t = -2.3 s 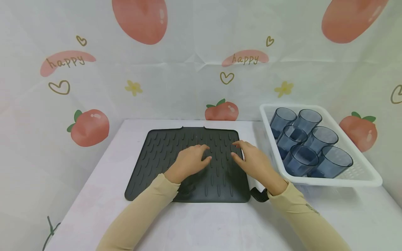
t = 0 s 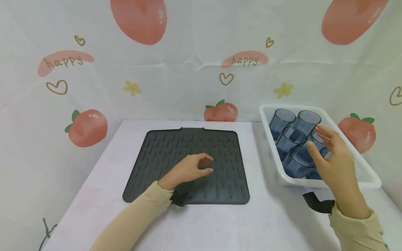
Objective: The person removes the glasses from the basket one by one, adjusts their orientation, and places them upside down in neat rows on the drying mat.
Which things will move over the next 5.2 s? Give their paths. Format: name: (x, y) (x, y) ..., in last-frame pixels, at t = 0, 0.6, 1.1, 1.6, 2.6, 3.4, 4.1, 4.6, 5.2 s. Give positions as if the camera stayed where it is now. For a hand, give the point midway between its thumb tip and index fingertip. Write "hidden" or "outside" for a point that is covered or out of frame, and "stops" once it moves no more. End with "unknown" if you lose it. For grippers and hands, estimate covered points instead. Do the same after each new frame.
blue translucent glass: (318, 170) (318, 170) (318, 170) (318, 170) (318, 170) (318, 170) (318, 170) (318, 170) (328, 165)
right hand: (315, 133) (336, 136) (352, 139) (354, 147) (343, 152) (338, 150) (336, 153) (335, 153) (333, 155)

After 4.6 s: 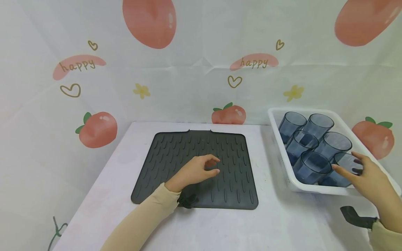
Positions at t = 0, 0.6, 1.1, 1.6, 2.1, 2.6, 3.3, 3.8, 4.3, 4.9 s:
blue translucent glass: (342, 172) (342, 171) (342, 171) (343, 171) (352, 168) (362, 163) (367, 158) hidden hidden (345, 146)
right hand: (348, 158) (347, 160) (347, 162) (351, 161) (365, 158) (374, 154) (391, 146) unknown

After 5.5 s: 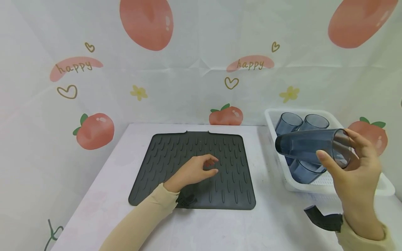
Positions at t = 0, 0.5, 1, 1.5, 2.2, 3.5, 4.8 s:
blue translucent glass: (314, 146) (293, 149) (271, 154) (259, 159) (250, 161) (245, 162) (242, 163)
left hand: (216, 167) (217, 165) (222, 160) (228, 159) (233, 160) (238, 165) (235, 166)
right hand: (331, 143) (305, 145) (282, 151) (268, 155) (259, 157) (255, 158) (255, 156)

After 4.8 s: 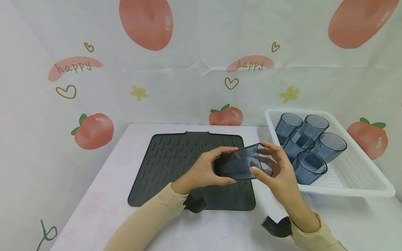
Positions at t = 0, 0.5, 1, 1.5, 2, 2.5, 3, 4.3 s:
blue translucent glass: (242, 163) (239, 163) (236, 161) (233, 158) (230, 159) (229, 159) (225, 158) (213, 151)
left hand: (235, 166) (230, 166) (224, 162) (219, 157) (219, 157) (217, 155) (216, 154) (209, 146)
right hand: (255, 157) (256, 157) (255, 158) (255, 161) (255, 170) (250, 183) (245, 195) (245, 201)

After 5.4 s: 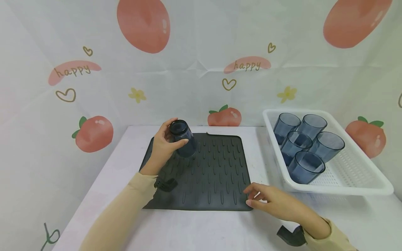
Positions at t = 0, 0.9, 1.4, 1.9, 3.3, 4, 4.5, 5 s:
blue translucent glass: (183, 138) (163, 135) (160, 136) (162, 137) (164, 138) (161, 137) stops
left hand: (179, 129) (160, 125) (156, 126) (158, 127) (162, 129) (157, 129) stops

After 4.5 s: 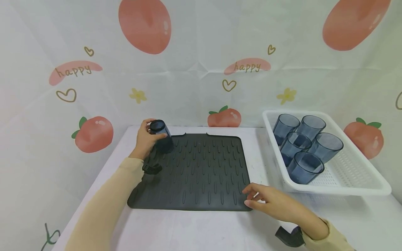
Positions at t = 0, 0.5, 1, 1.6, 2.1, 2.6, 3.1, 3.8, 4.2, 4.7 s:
left hand: (157, 127) (157, 128) (157, 128) (157, 128) (157, 127) (154, 121) (155, 114) (195, 143) (212, 167) (222, 189)

